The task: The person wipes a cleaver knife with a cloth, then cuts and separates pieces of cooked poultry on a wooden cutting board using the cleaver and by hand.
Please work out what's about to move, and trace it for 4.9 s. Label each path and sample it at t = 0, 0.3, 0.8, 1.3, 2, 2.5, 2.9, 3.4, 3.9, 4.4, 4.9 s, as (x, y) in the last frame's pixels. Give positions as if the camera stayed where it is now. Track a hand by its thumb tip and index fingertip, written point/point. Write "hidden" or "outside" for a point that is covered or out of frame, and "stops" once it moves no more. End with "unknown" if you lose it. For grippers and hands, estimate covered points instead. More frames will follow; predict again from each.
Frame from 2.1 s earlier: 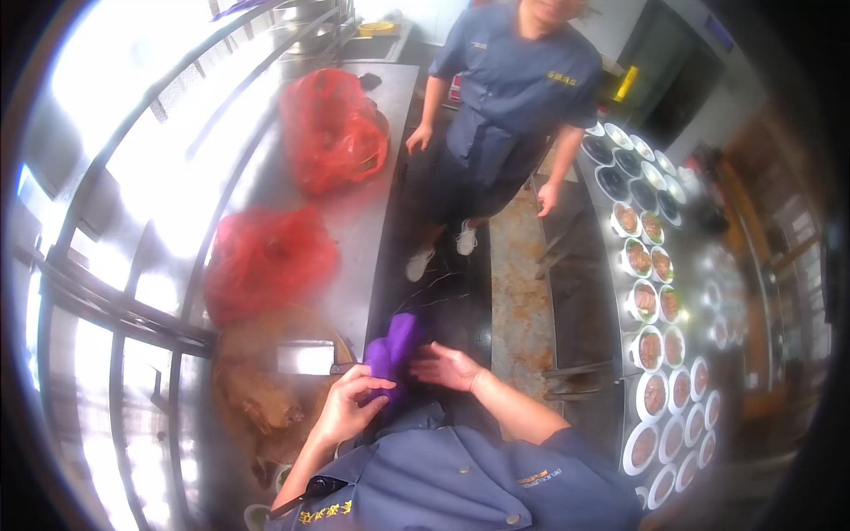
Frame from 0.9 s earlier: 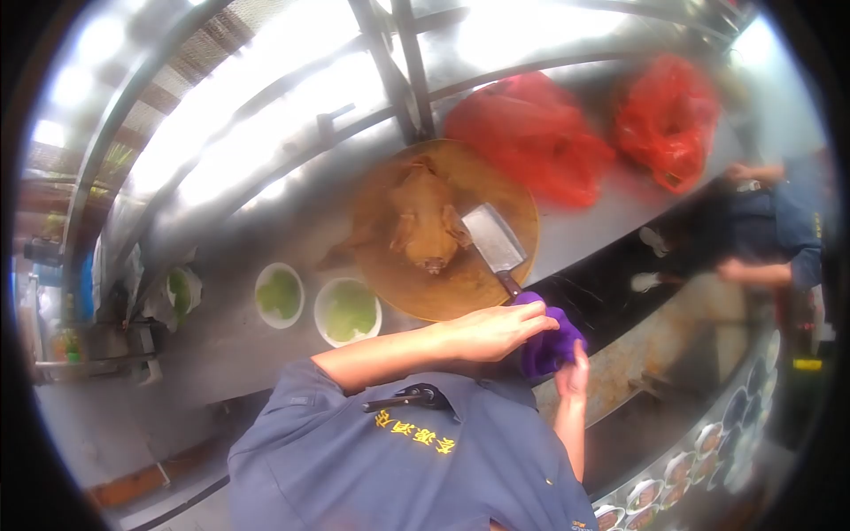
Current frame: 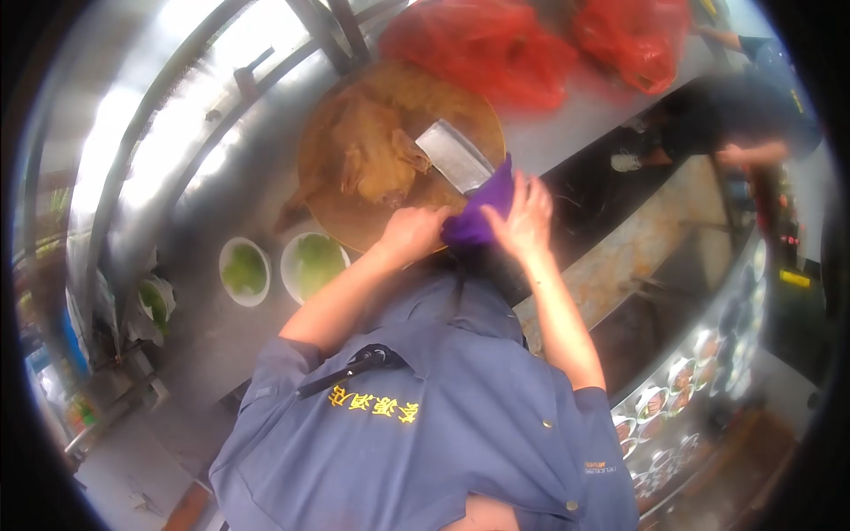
purple cloth: (481, 212) (474, 229) (484, 289) (481, 293) (525, 229) (509, 235) (565, 132) (521, 123) stops
steel cleaver with red handle: (457, 158) (460, 161) (560, 191) (588, 202) (449, 143) (381, 163) (317, 191) (351, 199) (470, 182) (481, 172) (502, 159)
whole cooked poultry: (375, 150) (375, 150) (375, 150) (375, 150) (375, 150) (375, 150) (375, 150) (375, 150) (378, 151) (402, 134) (402, 151)
left hand: (442, 236)/(446, 218) (447, 209)/(440, 190) (575, 208)/(587, 183) (599, 229)/(589, 203) (437, 101)/(434, 79) (347, 142)/(361, 126) (281, 177)/(291, 164) (324, 188)/(331, 175) (369, 136)/(322, 133) (403, 146)/(388, 94) (435, 127)/(421, 118)
right hand: (490, 205)/(522, 169) (480, 215)/(497, 203) (519, 290)/(501, 257) (520, 305)/(506, 274) (540, 304)/(543, 255) (515, 262)/(526, 252) (573, 146)/(590, 131) (417, 241)/(402, 211) (488, 225)/(499, 213) (496, 220)/(507, 207) (527, 198)/(529, 190)

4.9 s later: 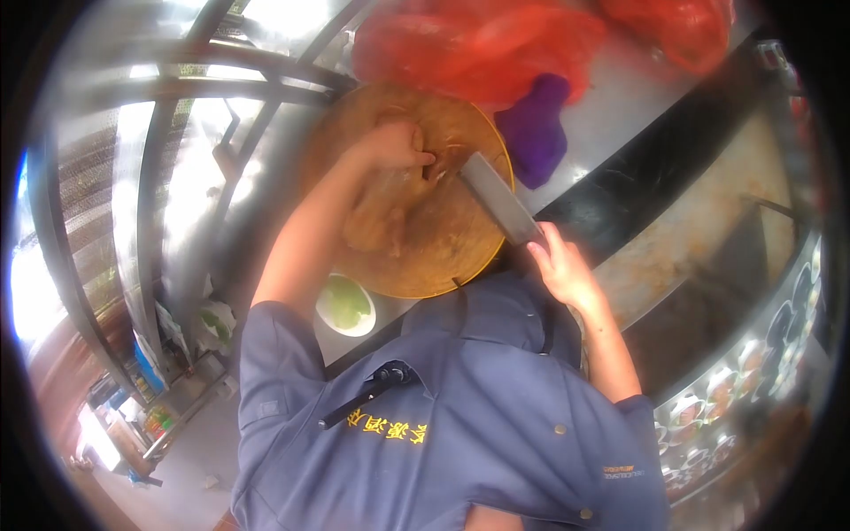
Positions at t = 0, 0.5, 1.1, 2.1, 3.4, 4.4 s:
steel cleaver with red handle: (499, 199) (504, 190) (486, 199) (379, 226) (505, 247) (474, 228)
whole cooked poultry: (396, 190) (398, 188) (337, 208) (240, 305) (520, 340) (500, 375)
left hand: (425, 158)/(412, 146) (342, 146)/(347, 143) (309, 160)/(306, 152) (327, 231)/(311, 209) (419, 244)/(419, 225) (414, 235)/(412, 213)
right hand: (532, 243)/(538, 227) (538, 236)/(544, 216) (513, 251)/(522, 233) (425, 301)/(430, 270) (553, 319)/(557, 302) (513, 300)/(516, 276)

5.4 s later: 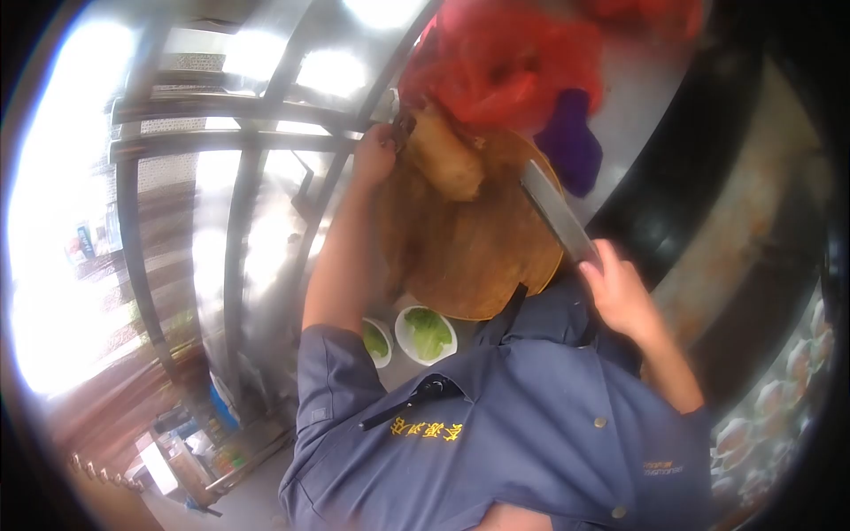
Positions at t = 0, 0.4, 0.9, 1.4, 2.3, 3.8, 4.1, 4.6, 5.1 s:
steel cleaver with red handle: (556, 212) (558, 202) (561, 194) (540, 155) (515, 133) (507, 191) (473, 207) (583, 136) (628, 130)
whole cooked poultry: (441, 155) (461, 167) (467, 162) (468, 163) (471, 173) (459, 212) (472, 260) (472, 260) (494, 232)
small poultry tail piece: hidden hidden hidden hidden (438, 129) (431, 188) (440, 158) hidden hidden
left hand: (391, 137)/(388, 123) (426, 125)/(429, 116) (434, 167)/(425, 148) (459, 132)/(442, 110) (443, 130)/(440, 122) (437, 194)/(429, 178) (450, 162)/(436, 145) (488, 40)/(477, 34) (508, 266)/(466, 201)
right hand: (585, 265)/(591, 249) (572, 261)/(586, 251) (587, 259)/(598, 246) (577, 247)/(583, 221) (567, 187)/(562, 182) (564, 230)/(561, 229) (492, 235)/(491, 228) (595, 193)/(595, 189) (636, 175)/(642, 177)

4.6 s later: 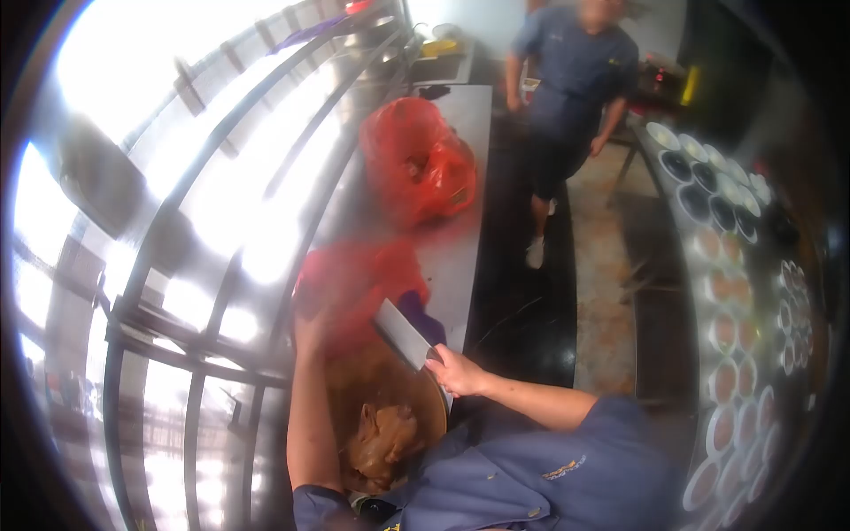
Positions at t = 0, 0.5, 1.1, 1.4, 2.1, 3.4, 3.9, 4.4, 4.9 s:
steel cleaver with red handle: (404, 335) (434, 313) (439, 323) (453, 283) (499, 250) (475, 293) (464, 332) (454, 312) (411, 377)
whole cooked poultry: (379, 442) (390, 425) (400, 437) (400, 437) hidden (433, 405) (423, 387) stops
red plastic bag: (359, 283) (359, 283) (359, 283) (353, 291) (356, 289) (398, 266) stops
left hand: (331, 302)/(325, 298) (406, 437)/(358, 409) (371, 329)/(368, 318) (388, 300)/(387, 300) (402, 317)/(393, 311) (454, 416)/(463, 434) (391, 435)/(401, 437) (402, 415)/(404, 419) (397, 436)/(415, 429)
right hand: (426, 362)/(429, 360) (452, 336)/(459, 334) (461, 343)/(464, 343) (475, 302)/(479, 300) (515, 267)/(519, 272) (515, 272)/(502, 269) (503, 316)/(491, 308) (493, 304)/(482, 294) (477, 358)/(453, 346)

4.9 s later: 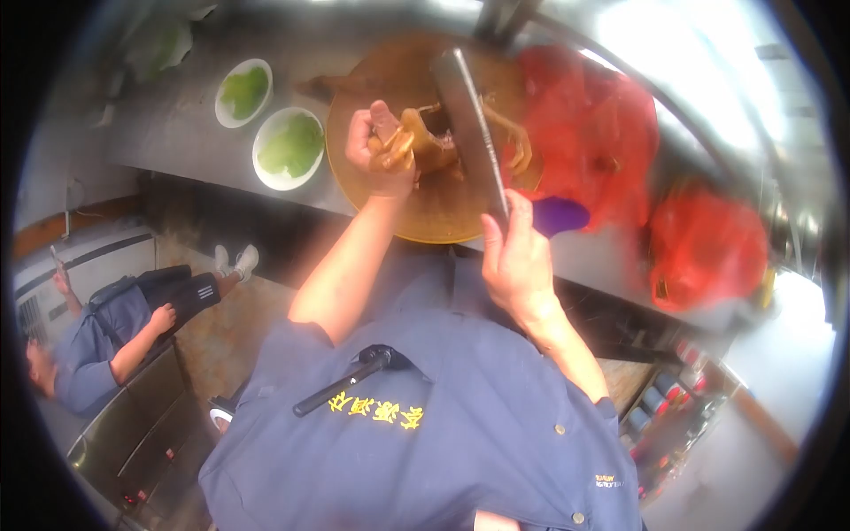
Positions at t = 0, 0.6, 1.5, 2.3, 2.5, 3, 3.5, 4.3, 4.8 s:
steel cleaver with red handle: (471, 130) (457, 121) (456, 112) (486, 106) (460, 150) (457, 146) (487, 131) (461, 133) (452, 146)
whole cooked poultry: (438, 143) (444, 139) (442, 132) (445, 126) (442, 128) (443, 133) (446, 121) (433, 121) (432, 122)
left hand: (386, 106)/(394, 130) (375, 109)/(389, 132) (373, 106)/(383, 130) (371, 107)/(386, 123) (371, 109)/(384, 131) (382, 104)/(393, 127) (388, 90)/(396, 112) (362, 92)/(381, 110) (359, 99)/(379, 119)
right hand: (487, 220)/(509, 190) (471, 218)/(493, 188) (476, 188)/(492, 185) (496, 201)/(511, 205) (476, 214)/(489, 211) (476, 211)/(494, 212) (501, 205)/(518, 209) (485, 203)/(502, 209) (481, 215)/(499, 215)

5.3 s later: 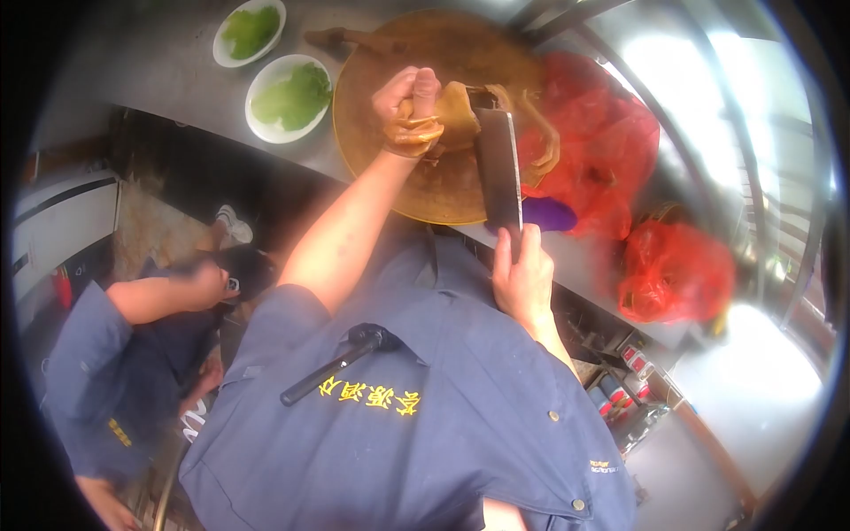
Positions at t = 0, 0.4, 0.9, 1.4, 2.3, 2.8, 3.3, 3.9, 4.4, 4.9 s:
steel cleaver with red handle: (499, 170) (521, 140) (498, 147) (508, 122) (581, 127) (475, 149) (492, 111) (490, 130) (471, 148) (479, 112)
whole cooked poultry: (465, 117) (462, 107) (461, 109) (452, 104) (459, 101) (430, 94) (437, 91) (447, 92) (439, 90) (426, 94)
left hand: (428, 69)/(430, 93) (417, 56)/(425, 83) (417, 59)/(425, 85) (397, 59)/(415, 84) (386, 56)/(416, 79) (350, 56)/(378, 78) (366, 45)/(399, 66) (384, 35)/(407, 61) (364, 41)/(396, 59) (349, 45)/(385, 57)
right hand: (501, 233)/(511, 232) (521, 214)/(530, 218) (502, 212)/(515, 217) (501, 197)/(514, 200) (554, 190)/(573, 195) (486, 215)/(498, 216) (495, 189)/(512, 189) (490, 190)/(505, 192) (472, 206)/(485, 205) (476, 184)/(491, 185)

